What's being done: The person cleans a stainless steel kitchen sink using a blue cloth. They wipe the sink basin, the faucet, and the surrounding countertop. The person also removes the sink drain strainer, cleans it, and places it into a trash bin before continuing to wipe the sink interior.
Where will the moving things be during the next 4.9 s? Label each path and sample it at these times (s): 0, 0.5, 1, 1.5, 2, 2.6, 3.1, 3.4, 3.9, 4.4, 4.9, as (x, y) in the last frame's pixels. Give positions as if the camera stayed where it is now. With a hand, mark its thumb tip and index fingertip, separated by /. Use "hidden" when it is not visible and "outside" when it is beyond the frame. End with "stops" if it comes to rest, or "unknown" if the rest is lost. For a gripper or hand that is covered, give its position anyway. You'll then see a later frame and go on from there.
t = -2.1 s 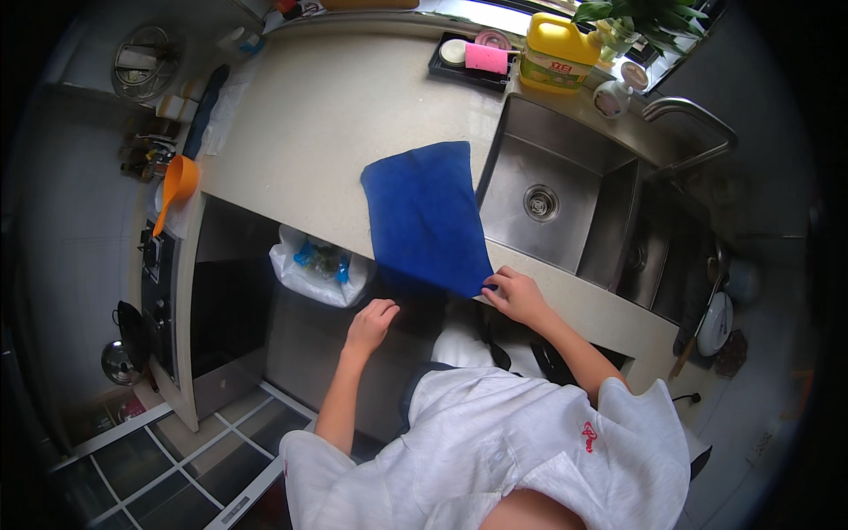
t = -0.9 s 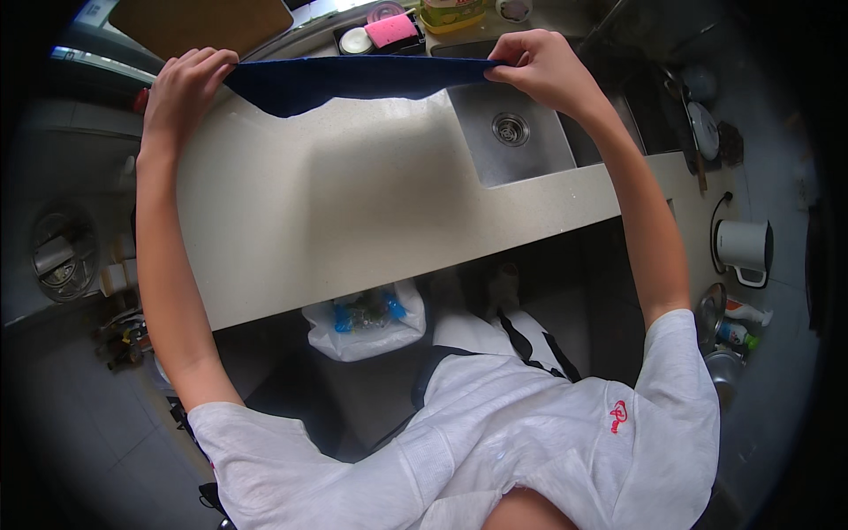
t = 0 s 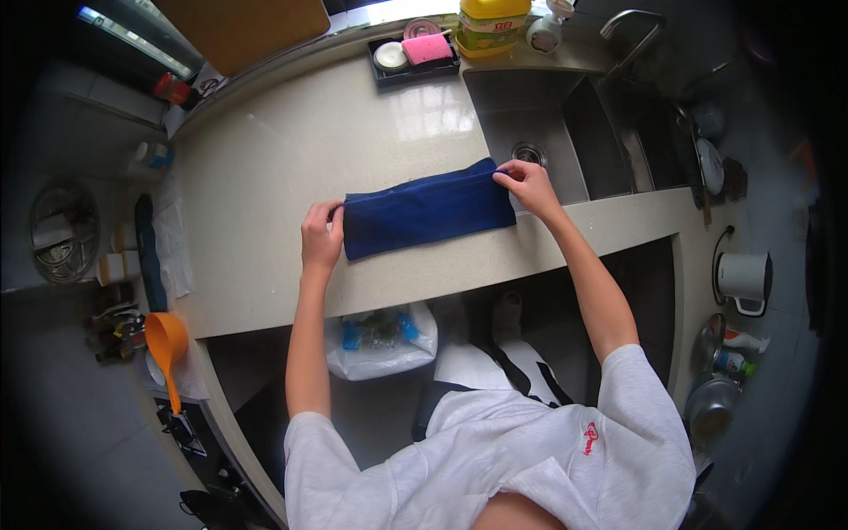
blue cloth: (428, 211) (425, 208) (408, 192) (415, 212) (417, 213) (414, 210) (416, 214) (416, 217) (417, 207) (395, 194) (403, 220)
left hand: (341, 213)/(341, 206) (346, 207)/(341, 200) (323, 234)/(327, 229) (355, 259)/(352, 248) (345, 257)/(347, 254) (334, 266)/(340, 258) (339, 277)/(345, 268) (344, 267)/(344, 256) (321, 202)/(318, 203) (305, 241)/(303, 237) (324, 249)/(324, 248)
right hand: (497, 179)/(498, 176) (484, 168)/(491, 160) (502, 186)/(504, 180) (500, 225)/(496, 219) (503, 225)/(504, 226) (498, 224)/(501, 224) (504, 232)/(507, 231) (492, 222)/(493, 215) (496, 162)/(504, 161) (497, 191)/(501, 184) (487, 195)/(490, 193)

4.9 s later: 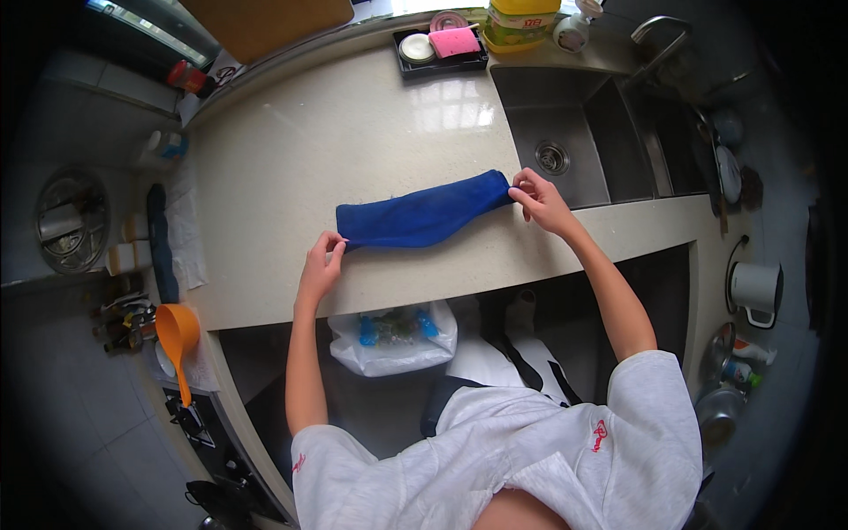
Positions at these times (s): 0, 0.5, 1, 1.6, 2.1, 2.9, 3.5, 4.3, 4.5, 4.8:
blue cloth: (424, 215) (424, 198) (419, 200) (618, 39) (633, 33) (628, 39) (643, 39) (639, 45) (662, 36) (675, 35)
left hand: (344, 243)/(343, 242) (341, 210)/(330, 203) (343, 222)/(336, 216) outside (683, 31)/(661, 3) (579, 271)/(573, 269) (619, 48)/(600, 21) (617, 59)/(609, 45) (583, 28)/(580, 21) (637, 1)/outside
right hand: (512, 193)/(515, 191) (506, 170)/(511, 160) (484, 192)/(495, 182) (705, 112)/(705, 115) (673, 104)/(673, 105) (622, 274)/(607, 278) (694, 31)/(687, 20) (663, 5)/(658, 18) outside/(655, 8) (718, 10)/outside

